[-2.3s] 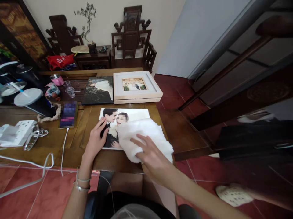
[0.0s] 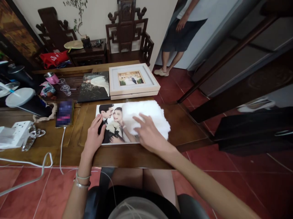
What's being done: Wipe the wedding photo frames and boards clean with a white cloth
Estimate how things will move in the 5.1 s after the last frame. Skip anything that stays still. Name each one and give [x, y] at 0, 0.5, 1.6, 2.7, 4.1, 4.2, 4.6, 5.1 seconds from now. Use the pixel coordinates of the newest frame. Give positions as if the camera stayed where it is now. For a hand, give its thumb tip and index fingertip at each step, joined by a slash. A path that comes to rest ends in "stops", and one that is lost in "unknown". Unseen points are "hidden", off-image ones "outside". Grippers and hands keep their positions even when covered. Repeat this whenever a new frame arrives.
white cloth: [146, 120] [141, 124] [126, 114] [132, 144] [114, 110] [116, 109] [142, 111] [143, 137]
right hand: [142, 137]/[135, 137] [139, 132]/[130, 134] [119, 125]/[115, 124] [126, 163]/[119, 163] [110, 115]/[105, 118] [113, 115]/[109, 118] [146, 119]/[140, 122] [147, 154]/[136, 156]

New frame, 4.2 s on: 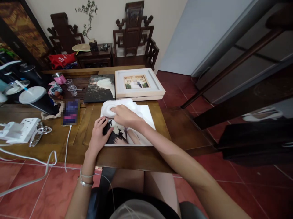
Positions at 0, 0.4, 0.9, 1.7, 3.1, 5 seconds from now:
white cloth: [121, 111] [147, 114] [148, 139] [152, 145] [149, 130] [137, 128]
right hand: [119, 116]/[114, 119] [150, 122]/[145, 124] [152, 156]/[140, 157] [157, 165]/[145, 167] [148, 151]/[139, 151] [133, 146]/[126, 146]

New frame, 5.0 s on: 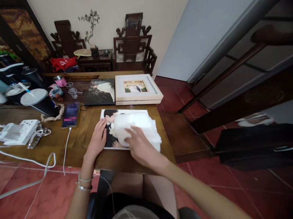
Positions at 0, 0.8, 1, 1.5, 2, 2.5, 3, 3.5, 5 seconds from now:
white cloth: [136, 131] [135, 147] [135, 152] [125, 126] [140, 133] [120, 114] [149, 128] [148, 126] [150, 153]

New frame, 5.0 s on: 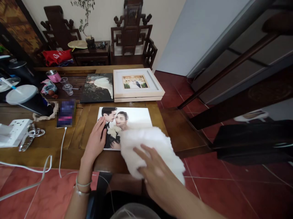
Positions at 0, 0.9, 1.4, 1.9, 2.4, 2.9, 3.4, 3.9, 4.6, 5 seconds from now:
white cloth: [151, 154] [148, 155] [131, 113] [136, 146] [128, 123] [151, 130] [128, 147] [126, 116] [147, 118] [150, 142]
left hand: [106, 129]/[108, 118] [107, 129]/[108, 118] [106, 129]/[108, 118] [106, 129]/[109, 118] [106, 130]/[109, 117] [106, 129]/[109, 118] [99, 129]/[103, 117] [108, 131]/[108, 120] stops
right hand: [151, 177]/[138, 175] [145, 176]/[134, 175] [123, 123]/[118, 122] [128, 161]/[121, 161] [118, 138]/[114, 136] [149, 140]/[140, 142] [131, 170]/[119, 170] [124, 122]/[120, 126] [148, 131]/[142, 131] [153, 159]/[143, 159]

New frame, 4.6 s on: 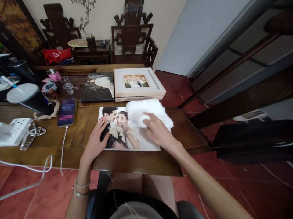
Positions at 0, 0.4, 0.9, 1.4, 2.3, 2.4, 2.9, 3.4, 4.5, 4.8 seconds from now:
white cloth: [148, 117] [152, 142] [148, 114] [153, 141] [151, 144] [148, 127] [144, 134] [134, 114] [131, 117] [141, 150]
right hand: [149, 130]/[143, 131] [155, 158]/[145, 158] [145, 124]/[138, 124] [158, 155]/[145, 157] [156, 155]/[143, 158] [148, 133]/[140, 136] [136, 155]/[129, 153] [129, 120]/[124, 122] [124, 125]/[117, 123] [145, 170]/[132, 170]

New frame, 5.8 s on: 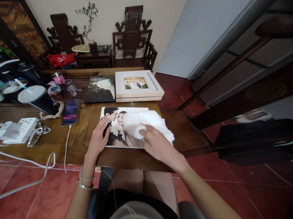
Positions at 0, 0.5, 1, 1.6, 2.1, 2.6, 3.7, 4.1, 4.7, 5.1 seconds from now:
white cloth: [147, 127] [122, 111] [151, 126] [147, 112] [156, 150] [144, 109] [140, 122] [145, 132] [140, 135] [134, 125]
right hand: [148, 139]/[140, 140] [120, 116]/[116, 116] [152, 144]/[143, 144] [146, 115]/[141, 118] [159, 169]/[145, 168] [142, 113]/[136, 116] [134, 140]/[128, 136] [140, 145]/[134, 145] [135, 154]/[126, 152] [129, 131]/[124, 132]

